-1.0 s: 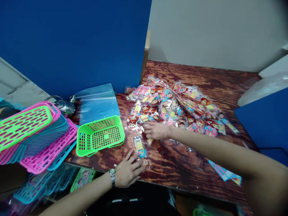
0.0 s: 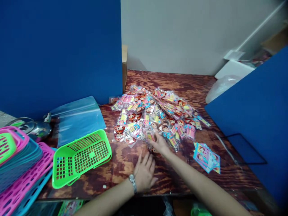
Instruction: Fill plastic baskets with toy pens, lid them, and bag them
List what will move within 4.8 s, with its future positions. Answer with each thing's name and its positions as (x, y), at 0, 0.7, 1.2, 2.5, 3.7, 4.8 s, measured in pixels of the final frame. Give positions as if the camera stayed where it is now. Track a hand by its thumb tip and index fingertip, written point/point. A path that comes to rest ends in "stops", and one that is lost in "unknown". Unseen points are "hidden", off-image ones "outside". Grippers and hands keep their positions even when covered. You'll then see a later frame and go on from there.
bunch of wrapped yellow toy pens: (151, 139) (141, 126) (135, 155) (134, 174) (136, 176) (136, 176)
left hand: (158, 176)/(156, 158) (143, 148)/(141, 136) (131, 163)/(125, 148) (131, 179)/(131, 170) (129, 183)/(130, 177) (130, 181)/(132, 176)
right hand: (148, 139)/(149, 138) (139, 124)/(141, 124) (140, 159)/(132, 146) (134, 140)/(132, 138) (148, 131)/(143, 128) (152, 133)/(151, 131)

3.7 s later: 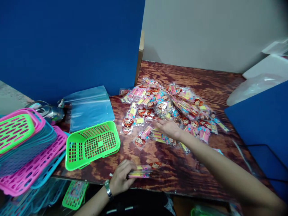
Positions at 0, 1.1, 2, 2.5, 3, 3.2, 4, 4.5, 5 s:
bunch of wrapped yellow toy pens: (143, 171) (143, 171) (143, 176) (141, 173) (140, 174) (140, 174) (139, 170) (136, 167) (136, 166)
small bunch of wrapped yellow toy pens: hidden (164, 140) (150, 147) (139, 132) (139, 135) (138, 136) (136, 154) hidden hidden
left hand: (135, 176)/(137, 171) (137, 175)/(139, 171) (135, 179)/(138, 175) (134, 178)/(136, 174) (133, 178)/(136, 174) (133, 177)/(136, 173) (134, 174)/(137, 169) (134, 174)/(135, 163) (138, 173)/(128, 150)
right hand: (158, 128)/(153, 124) (164, 131)/(162, 128) (153, 136)/(153, 136) (137, 128)/(137, 124) unknown

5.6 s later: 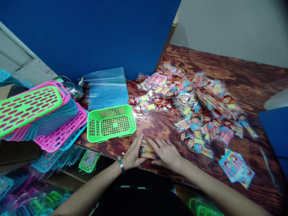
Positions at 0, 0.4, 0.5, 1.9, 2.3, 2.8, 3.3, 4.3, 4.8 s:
bunch of wrapped yellow toy pens: (148, 151) (154, 147) (158, 141) (109, 120) stops
bunch of wrapped yellow toy pens: hidden hidden hidden (145, 134) (165, 140) (160, 142) (157, 144) (142, 122) (165, 129)
left hand: (148, 157)/(141, 135) (144, 157)/(142, 139) (137, 156)/(138, 142) (122, 147)/(131, 142) (156, 152)/(162, 141) (151, 158)/(154, 147) (145, 162)/(148, 158) (136, 160)/(142, 157) (143, 161)/(149, 158)
right hand: (155, 160)/(147, 139) (161, 152)/(151, 137) (160, 148)/(152, 132) (150, 138)/(140, 131) (176, 125)/(178, 117) (157, 127)/(160, 121) (157, 144)/(157, 140) (140, 125)/(142, 119) (167, 131)/(165, 128)

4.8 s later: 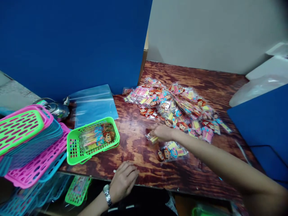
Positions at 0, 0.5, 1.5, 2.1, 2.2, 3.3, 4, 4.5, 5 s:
bunch of wrapped yellow toy pens: (154, 137) (146, 128) (140, 160) (139, 167) (138, 167) (138, 171) (143, 171) (147, 168) (146, 168)
small bunch of wrapped yellow toy pens: (172, 152) (172, 152) (169, 150) (159, 153) (160, 154) (168, 134) (149, 139) (159, 134) (170, 141)
left hand: (135, 175)/(141, 171) (136, 164)/(134, 151) (132, 166)/(134, 156) (129, 173)/(133, 165) (129, 173)/(133, 165) (131, 176)/(135, 167) (133, 175)/(137, 165) (136, 172)/(140, 164) (137, 173)/(140, 166)
right hand: (156, 139)/(154, 136) (146, 132)/(144, 128) (171, 157)/(167, 147) (158, 156)/(161, 146) (157, 156)/(160, 149) (169, 139)/(166, 131) (151, 139)/(148, 135) (162, 135)/(157, 131) (166, 144)/(163, 136)

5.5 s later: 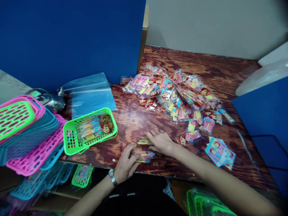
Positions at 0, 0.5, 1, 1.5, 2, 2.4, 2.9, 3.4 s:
bunch of wrapped yellow toy pens: (145, 157) (144, 158) (144, 158) (143, 156) (144, 155) (143, 156) (141, 154) (134, 142)
small bunch of wrapped yellow toy pens: (145, 142) (143, 147) (143, 146) hidden hidden hidden hidden hidden
left hand: (137, 161)/(141, 156) (136, 163)/(140, 160) (136, 165)/(140, 161) (138, 163)/(140, 160) (140, 164)/(142, 160) (139, 162)/(143, 158) (141, 162)/(135, 143) (96, 158)/(95, 150)
right hand: (148, 147)/(144, 136) (152, 151)/(146, 140) (154, 141)/(149, 141) (145, 144)/(142, 142) (149, 146)/(144, 140) (142, 151)/(139, 146) (141, 163)/(138, 147) (136, 151)/(126, 132)

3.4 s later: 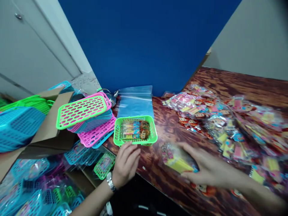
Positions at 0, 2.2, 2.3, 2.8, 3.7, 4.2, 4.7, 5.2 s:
bunch of wrapped yellow toy pens: (179, 160) (137, 131) stops
bunch of wrapped pink toy pens: (256, 190) (256, 190) (256, 190) (180, 161) (210, 172) (224, 170) (215, 162) (210, 169)
left hand: (138, 157)/(142, 150) (157, 165)/(164, 162) (165, 169)/(174, 166) (171, 182)/(177, 176) (183, 174)/(189, 170) (190, 159)/(193, 150) (178, 158)/(182, 152) (180, 163)/(184, 148)
right hand: (181, 170)/(171, 146) (217, 157)/(226, 151) (200, 153)/(210, 146) (177, 164)/(181, 159) (214, 182)/(208, 170) (209, 163)/(212, 165) (213, 164)/(212, 160) (208, 172)/(202, 164)

